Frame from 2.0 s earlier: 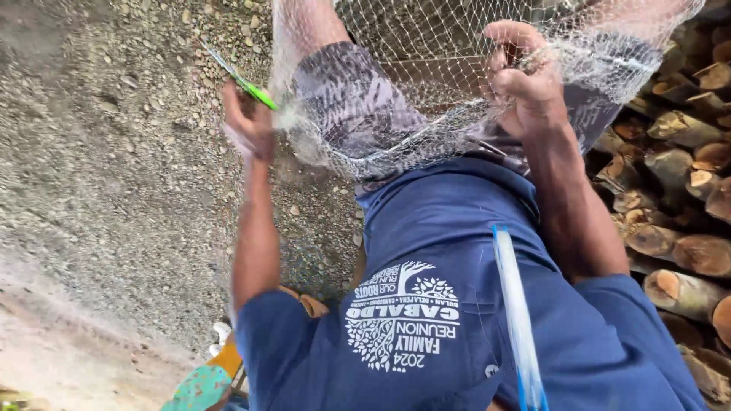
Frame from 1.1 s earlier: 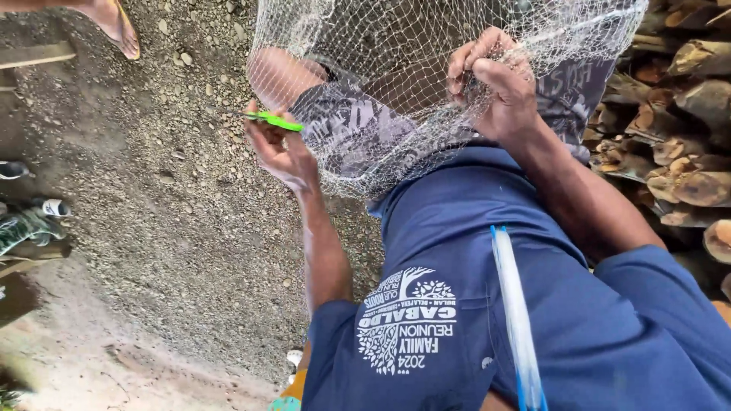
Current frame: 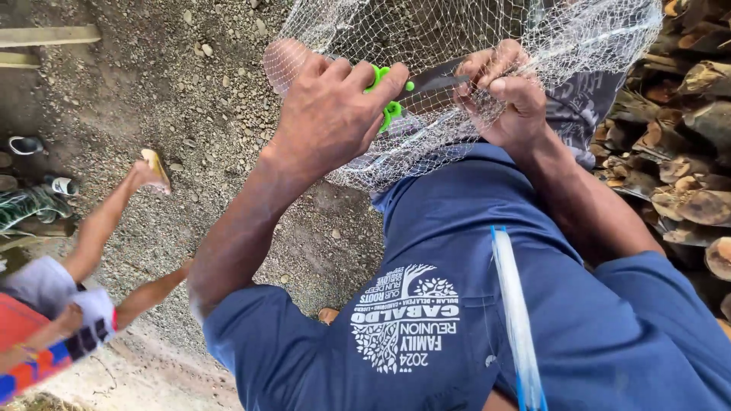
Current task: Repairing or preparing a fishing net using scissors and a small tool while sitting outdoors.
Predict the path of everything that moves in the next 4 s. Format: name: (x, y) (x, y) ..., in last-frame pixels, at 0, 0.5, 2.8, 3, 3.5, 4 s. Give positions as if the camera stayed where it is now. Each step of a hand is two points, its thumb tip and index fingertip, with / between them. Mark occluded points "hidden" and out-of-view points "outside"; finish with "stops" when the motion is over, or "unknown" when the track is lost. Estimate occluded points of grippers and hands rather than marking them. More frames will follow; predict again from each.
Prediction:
green-handled scissors: (411, 87) (415, 86) (443, 108) stops
blue netting needle: (517, 320) (517, 320) (475, 162) (424, 84) (429, 74) (469, 44)
white fishing net: (451, 71) (456, 70) (446, 66) (446, 56) (449, 50) (458, 61)
left hand: (385, 102)/(394, 60) (390, 90)/(393, 63) (408, 147)/(420, 132) (427, 89)/(426, 73) (443, 73)/(427, 43) (477, 51)/(478, 27)
right hand: (494, 85)/(495, 80) (482, 88)/(489, 79) (473, 54)/(477, 47) (472, 56)/(472, 48) (467, 54)/(474, 49) (476, 54)/(472, 51)

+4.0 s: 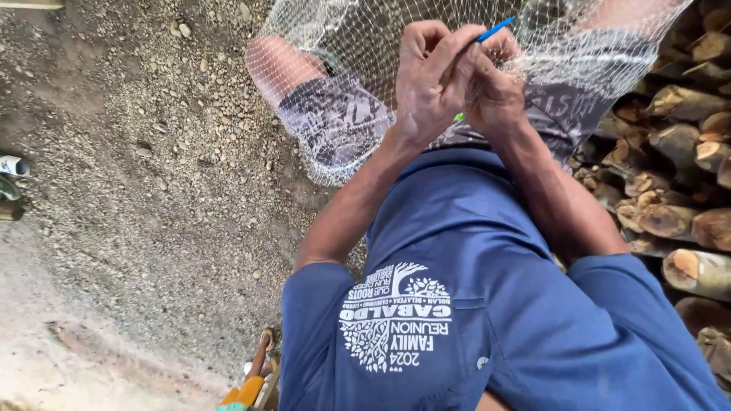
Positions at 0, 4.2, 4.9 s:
blue netting needle: (466, 48) (447, 6) (411, 40)
left hand: (476, 55)/(479, 31) (411, 11)/outside (410, 38)/(421, 24)

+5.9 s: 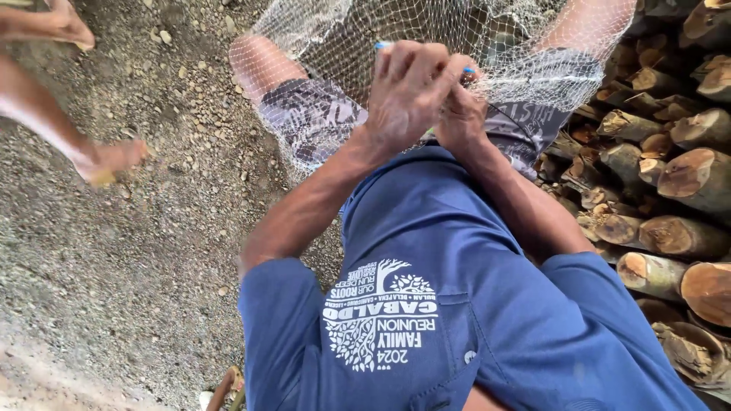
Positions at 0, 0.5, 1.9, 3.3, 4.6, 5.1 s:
blue netting needle: (423, 58) (506, 159) (386, 149) (391, 123) (466, 169) (424, 115)
white fishing net: (436, 63) (429, 74) (428, 84) stops
left hand: (462, 75)/(470, 62) (526, 184)/(545, 179) (408, 142)/(410, 119) (407, 123)/(414, 92) (476, 177)/(491, 162) (413, 108)/(414, 92)
right hand: (435, 96)/(430, 78) (449, 82)/(451, 76) (454, 91)/(452, 88) (440, 97)/(444, 89) (447, 88)/(450, 85) (450, 90)/(446, 87)

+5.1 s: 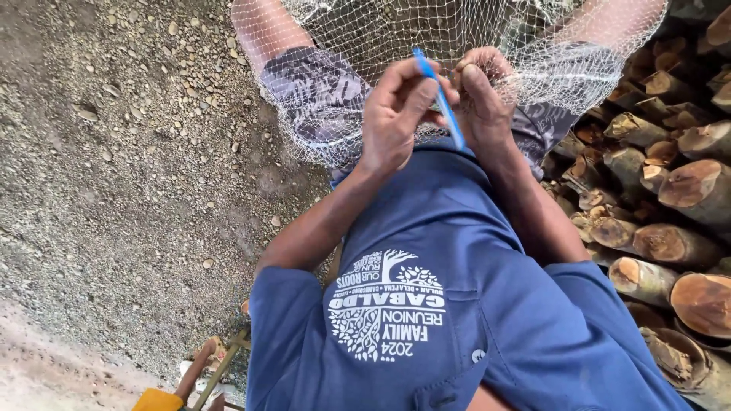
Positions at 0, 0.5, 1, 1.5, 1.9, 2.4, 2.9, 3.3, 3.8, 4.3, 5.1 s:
blue netting needle: (440, 98) (408, 85) (418, 102) (411, 87) (412, 87) (417, 90) (397, 155) (394, 129) (417, 106) (406, 107) (361, 61)
left hand: (429, 89)/(432, 71) (422, 84)/(424, 60) (429, 100)/(435, 82) (418, 85)/(427, 75) (419, 89)/(431, 72) (431, 97)/(435, 72) (417, 161)/(423, 152) (419, 128)/(423, 111) (441, 94)/(445, 77) (431, 100)/(432, 93) (404, 75)/(406, 76)
right hand: (467, 73)/(462, 69) (461, 71)/(461, 74) (463, 74)/(461, 79) (448, 79)/(447, 83) (451, 80)/(450, 83) (454, 78)/(454, 78) (452, 86)/(455, 84) (455, 89)/(456, 86) (452, 87)/(450, 85) (441, 94)/(445, 89) (455, 94)/(466, 86)

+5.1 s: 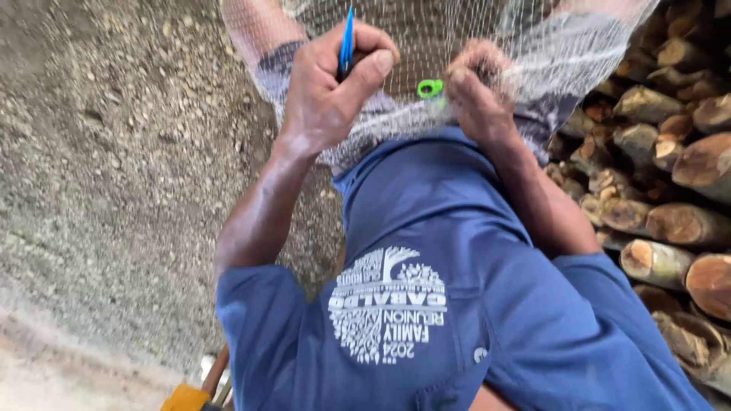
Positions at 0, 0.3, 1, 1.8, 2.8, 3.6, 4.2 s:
blue netting needle: (345, 55) (385, 51) (393, 27) (520, 158) (428, 81) (458, 198) (444, 237)
left hand: (391, 66)/(394, 67) (408, 54)/(414, 13) (434, 28)/(441, 13) (539, 160)/(546, 162) (441, 84)/(448, 61) (476, 209)/(487, 208) (465, 258)/(478, 253)
right hand: (450, 82)/(460, 72) (477, 73)/(475, 69) (489, 58)/(476, 53) (479, 57)/(475, 55) (477, 62)/(480, 60) (483, 56)/(486, 59) (485, 52)/(477, 57)

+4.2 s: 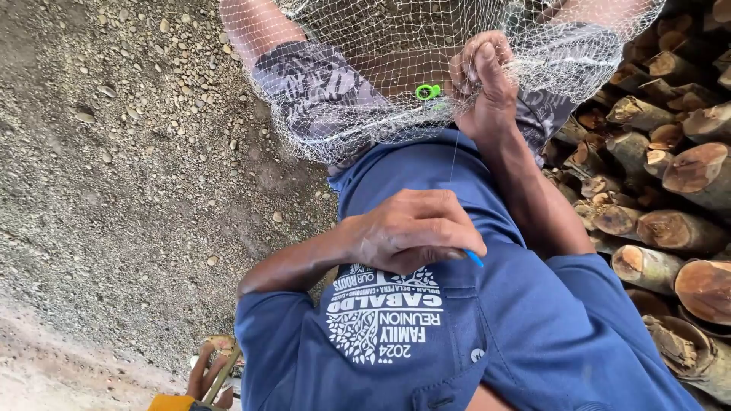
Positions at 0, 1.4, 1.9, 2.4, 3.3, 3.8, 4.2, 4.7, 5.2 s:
blue netting needle: (443, 235) (396, 172) (465, 150) (410, 57) (464, 52) (436, 99) (448, 72) (337, 97) (336, 105)
left hand: (463, 256)/(477, 251) (421, 169)/(441, 153) (473, 149)/(489, 128) (442, 56)/(444, 37) (497, 61)/(510, 39) (444, 104)/(453, 82) (457, 73)/(448, 21) (312, 102)/(315, 79) (331, 95)/(341, 80)
right hand: (485, 54)/(477, 58) (468, 64)/(475, 64) (491, 56)/(486, 51) (492, 52)/(492, 47) (476, 61)/(463, 55) (479, 59)/(478, 55) (482, 57)/(477, 52) (478, 61)/(479, 57) (467, 61)/(468, 60)

